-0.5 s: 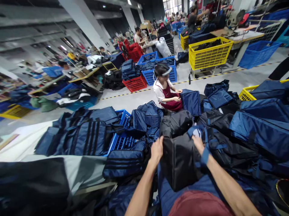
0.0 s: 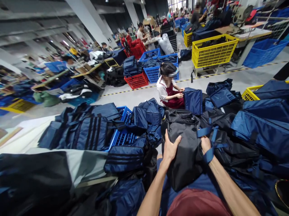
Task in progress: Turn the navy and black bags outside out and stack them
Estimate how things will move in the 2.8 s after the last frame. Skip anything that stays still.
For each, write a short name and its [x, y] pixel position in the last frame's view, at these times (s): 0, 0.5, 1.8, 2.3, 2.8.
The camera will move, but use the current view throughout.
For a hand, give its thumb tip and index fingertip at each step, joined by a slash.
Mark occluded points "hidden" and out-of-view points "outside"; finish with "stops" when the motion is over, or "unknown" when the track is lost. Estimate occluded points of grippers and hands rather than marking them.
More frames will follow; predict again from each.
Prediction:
black and navy bag: [184, 149] [185, 149] [180, 145] [181, 134] [67, 139]
left hand: [178, 139]/[167, 131] [175, 143]/[171, 136] [169, 164]/[170, 149] [169, 161]/[168, 147] outside/[19, 204]

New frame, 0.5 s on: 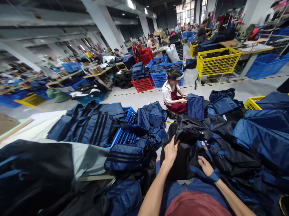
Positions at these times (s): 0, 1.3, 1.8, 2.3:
black and navy bag: [186, 150] [181, 145] [184, 132] [93, 121]
left hand: [177, 142]/[174, 136] [170, 162]/[171, 147] [171, 154]/[171, 141] [45, 192]/[53, 168]
right hand: [197, 161]/[197, 163] [190, 147]/[193, 154] unknown

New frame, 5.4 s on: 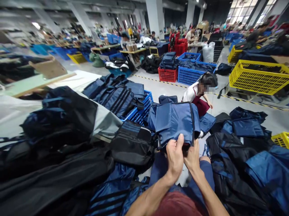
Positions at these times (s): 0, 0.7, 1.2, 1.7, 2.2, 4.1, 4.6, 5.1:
black and navy bag: [176, 125] [209, 178] [209, 167] [208, 165] [213, 160] [193, 138] [198, 137] [196, 137]
right hand: [183, 148]/[193, 136] [248, 167]/[245, 144] [238, 154]/[236, 138] [213, 123]/[220, 113] [203, 117]/[209, 116] unknown

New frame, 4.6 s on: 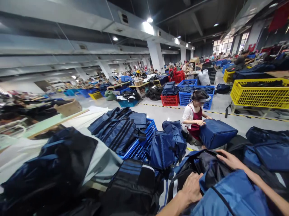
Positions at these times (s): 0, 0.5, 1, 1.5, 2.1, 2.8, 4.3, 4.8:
black and navy bag: [217, 186] [214, 189] [204, 185] [201, 197] outside outside outside outside
left hand: [206, 195]/[204, 185] [197, 186]/[202, 174] [192, 190]/[199, 175] [198, 187]/[194, 173] outside/[192, 194] outside [210, 200]/[219, 201] [209, 203]/[216, 193]
right hand: [216, 155]/[214, 155] [215, 162]/[212, 150] [221, 163]/[214, 157] [217, 170]/[214, 175] [214, 165]/[213, 166] unknown

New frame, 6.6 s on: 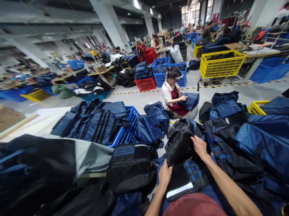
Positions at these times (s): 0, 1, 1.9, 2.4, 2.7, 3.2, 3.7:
black and navy bag: [185, 156] [189, 154] [190, 153] [193, 146] [196, 140] [193, 138] [200, 149]
left hand: [171, 165]/[168, 160] [176, 169]/[172, 163] [176, 149]/[167, 144] [180, 144]/[171, 138] [183, 141]/[174, 138] [185, 143]/[175, 133] [162, 132]/[156, 129]
right hand: [191, 137]/[193, 141] [207, 149]/[207, 150] [197, 142]/[189, 131] [179, 119]/[181, 119] [181, 112]/[186, 112] [190, 121]/[190, 123] [202, 121]/[201, 119]

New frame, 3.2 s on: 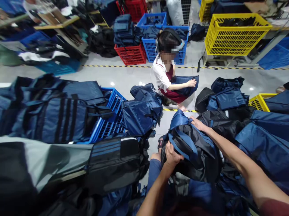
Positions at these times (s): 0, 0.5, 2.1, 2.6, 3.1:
black and navy bag: [193, 147] [204, 168] [195, 168] [198, 181] [192, 174]
left hand: [184, 158]/[172, 141] [152, 148]/[144, 140] [174, 153]/[175, 145] [174, 155]/[178, 146] [164, 165]/[171, 152]
right hand: [189, 121]/[189, 121] [212, 132]/[209, 126] [198, 121]/[200, 128] [215, 126]/[213, 132] [208, 138]/[206, 145]

